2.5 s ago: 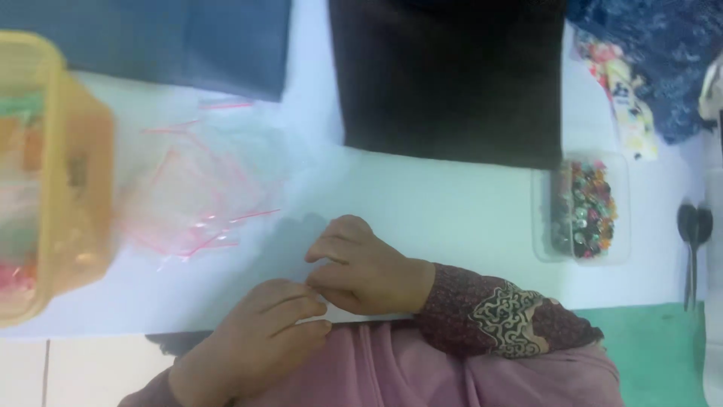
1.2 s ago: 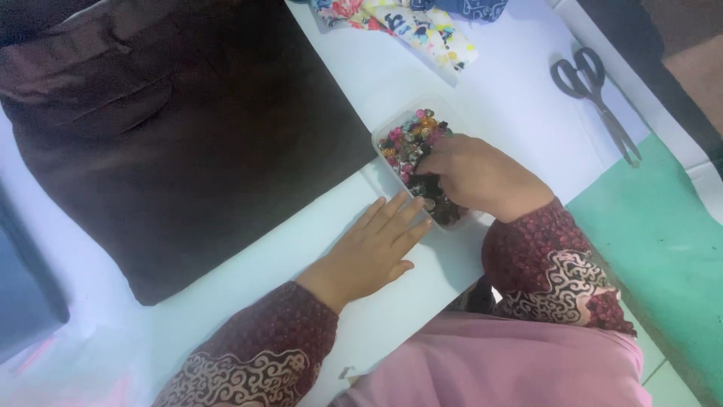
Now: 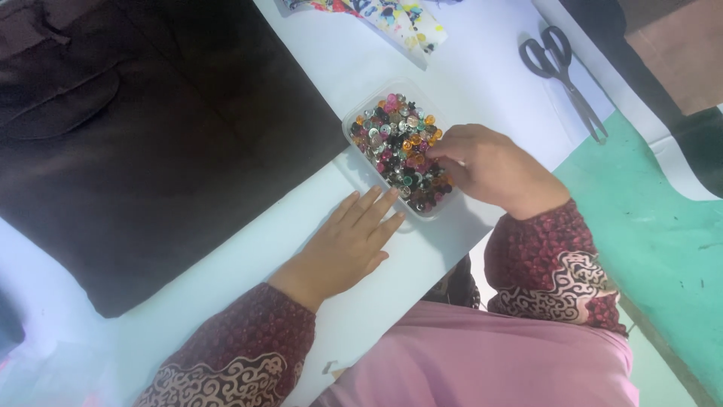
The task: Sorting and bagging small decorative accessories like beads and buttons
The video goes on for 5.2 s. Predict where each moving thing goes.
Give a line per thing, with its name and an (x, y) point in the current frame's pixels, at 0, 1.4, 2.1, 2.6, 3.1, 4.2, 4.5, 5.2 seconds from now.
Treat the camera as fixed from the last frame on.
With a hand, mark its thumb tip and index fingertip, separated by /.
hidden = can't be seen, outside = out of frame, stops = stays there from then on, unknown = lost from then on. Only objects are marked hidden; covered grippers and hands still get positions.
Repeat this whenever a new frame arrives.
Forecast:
left hand: (385, 253)/(406, 211) (385, 254)/(407, 215) (384, 254)/(406, 216) (384, 253)/(406, 215) (382, 254)/(404, 215) (380, 255)/(401, 216) (381, 254)/(402, 217) (337, 260)/(336, 240)
right hand: (443, 162)/(423, 154) (424, 173)/(421, 165) (427, 172)/(421, 156) (421, 167)/(417, 154) (420, 165)/(413, 155) (411, 173)/(407, 166) (413, 173)/(408, 164) (331, 258)/(325, 259)

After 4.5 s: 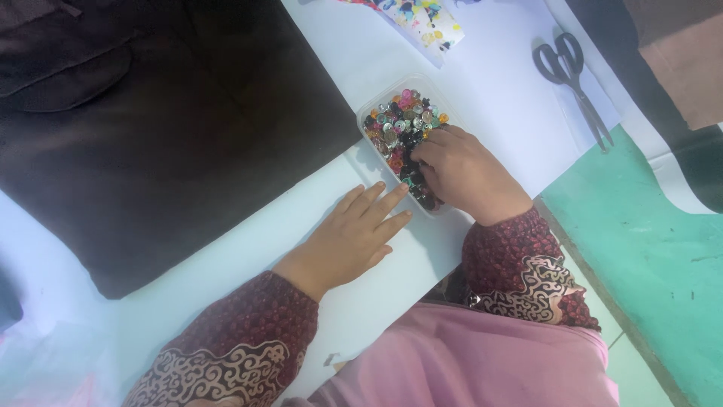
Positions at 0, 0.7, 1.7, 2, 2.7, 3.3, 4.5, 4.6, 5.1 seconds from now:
dark round metal button: hidden (348, 236) (299, 272) stops
left hand: (388, 248)/(411, 211) (345, 250)/(345, 231) (282, 301)/(278, 285) (343, 253)/(335, 240) (386, 140)/(386, 136) (271, 260)/(271, 259) (379, 152)/(374, 162) (389, 135)/(385, 141) (388, 119)/(380, 128)
right hand: (424, 168)/(419, 160) (341, 248)/(335, 249) (335, 244)/(329, 244) (407, 135)/(392, 125) (407, 133)/(394, 104) (299, 256)/(288, 266) (421, 115)/(408, 110) (418, 119)/(404, 112) (414, 124)/(408, 121)

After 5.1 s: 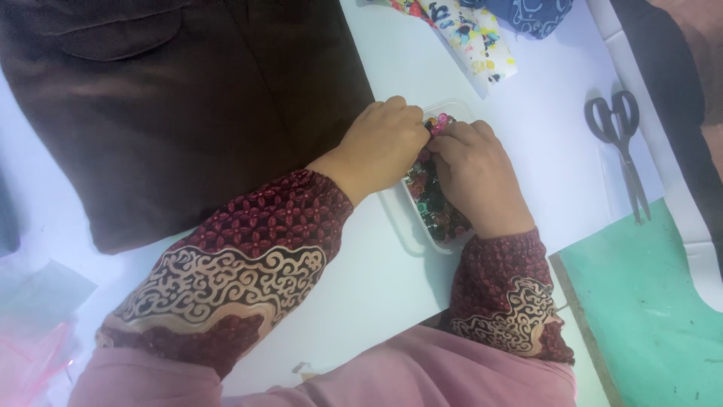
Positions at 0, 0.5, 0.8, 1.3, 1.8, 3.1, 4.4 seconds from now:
dark round metal button: hidden hidden hidden (257, 263) (255, 262) (255, 262) (279, 250)
silver round metal button: hidden hidden (324, 237) (287, 237) (256, 236) (239, 245) (256, 244)
left hand: (416, 142)/(405, 149) (436, 172)/(437, 156) (329, 240)/(328, 224) (222, 273)/(227, 279) (222, 267)/(220, 269) (222, 274)/(225, 264) (226, 271)/(231, 257)
right hand: (441, 152)/(435, 148) (438, 167)/(439, 163) (330, 230)/(317, 237) (261, 247)/(247, 253) (267, 225)/(253, 226) (251, 252)/(250, 252) (266, 239)/(253, 238)

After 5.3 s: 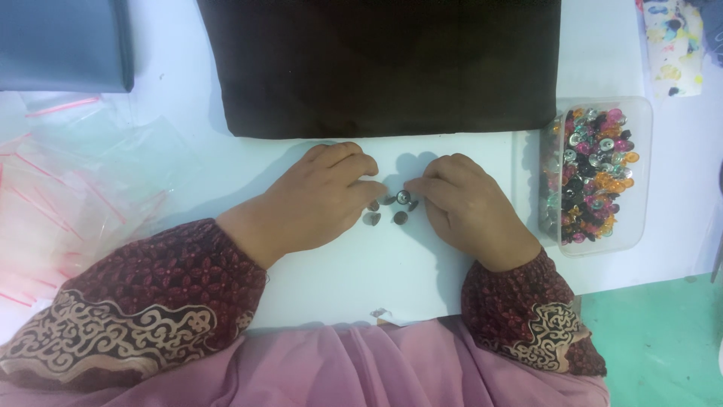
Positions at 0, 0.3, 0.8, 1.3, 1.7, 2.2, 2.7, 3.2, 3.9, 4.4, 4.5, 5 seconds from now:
silver round metal button: hidden hidden hidden hidden hidden hidden hidden hidden (461, 252) (410, 216) (399, 202) (384, 192)
left hand: (367, 199)/(371, 194) (362, 200)/(377, 202) (365, 198)/(377, 197) (372, 206)/(383, 198) (449, 219)/(469, 207) (530, 224)/(561, 196) (444, 214)/(446, 198) (443, 215)/(449, 200) (452, 255)/(466, 245) (402, 216)/(416, 214) (391, 208)/(401, 204) (372, 191)/(377, 190)
right hand: (426, 184)/(412, 188) (423, 187)/(412, 197) (421, 203)/(416, 197) (441, 226)/(440, 221) (658, 195)/(654, 187) (612, 171)/(602, 159) (612, 167)/(612, 150) (611, 159)/(606, 153) (559, 207)/(555, 202) (572, 165)/(572, 145) (570, 163)/(576, 148) (426, 186)/(422, 185)

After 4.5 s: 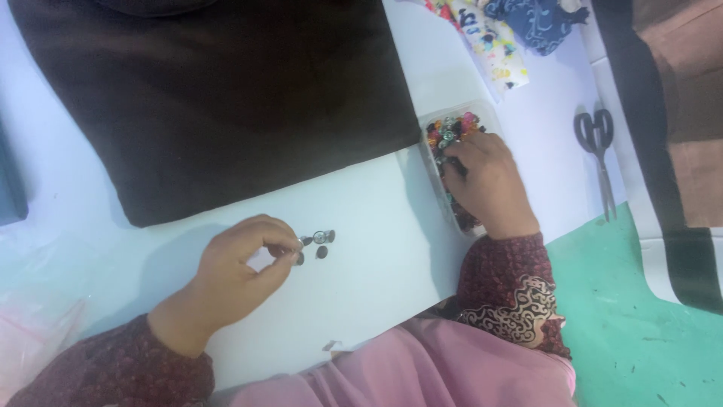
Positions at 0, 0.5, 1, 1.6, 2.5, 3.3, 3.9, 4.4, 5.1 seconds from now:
silver round metal button: (298, 248) (287, 241) (278, 235) hidden hidden hidden hidden hidden hidden
left hand: (294, 254)/(299, 249) (277, 243)/(283, 240) (274, 239)/(276, 230) (283, 254)/(299, 245) (274, 256)/(296, 242) (273, 257)/(296, 244) (279, 257)/(303, 245) (285, 257)/(307, 240) (456, 239)/(458, 208)
right hand: (447, 165)/(445, 152) (322, 224)/(318, 224) (322, 218)/(317, 221) (333, 245)/(321, 230) (335, 227)/(321, 229) (335, 226)/(320, 231) (336, 227)/(323, 230) (336, 228)/(327, 231) (490, 182)/(489, 172)

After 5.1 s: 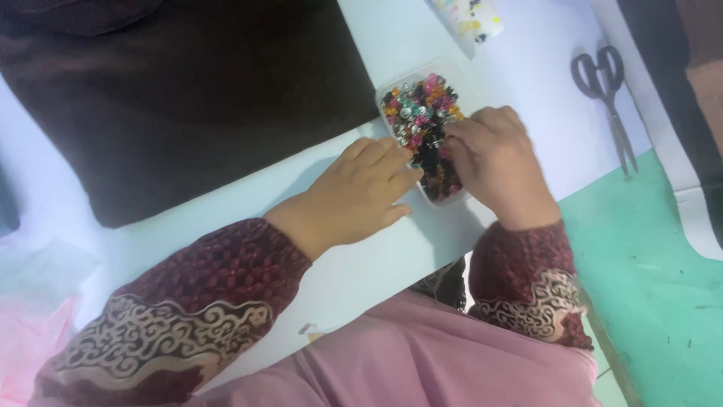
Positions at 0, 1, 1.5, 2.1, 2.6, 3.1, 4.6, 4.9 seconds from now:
left hand: (411, 207)/(414, 175) (428, 152)/(437, 135) (368, 175)/(373, 170) (201, 222)/(202, 217) (238, 232)/(238, 228) (235, 228)/(228, 228) (269, 242)/(266, 215) (268, 241)/(265, 218)
right hand: (450, 143)/(446, 133) (440, 147)/(439, 142) (446, 150)/(443, 133) (367, 165)/(355, 167) (269, 203)/(270, 203) (277, 191)/(271, 193) (282, 249)/(264, 232) (280, 246)/(262, 229)

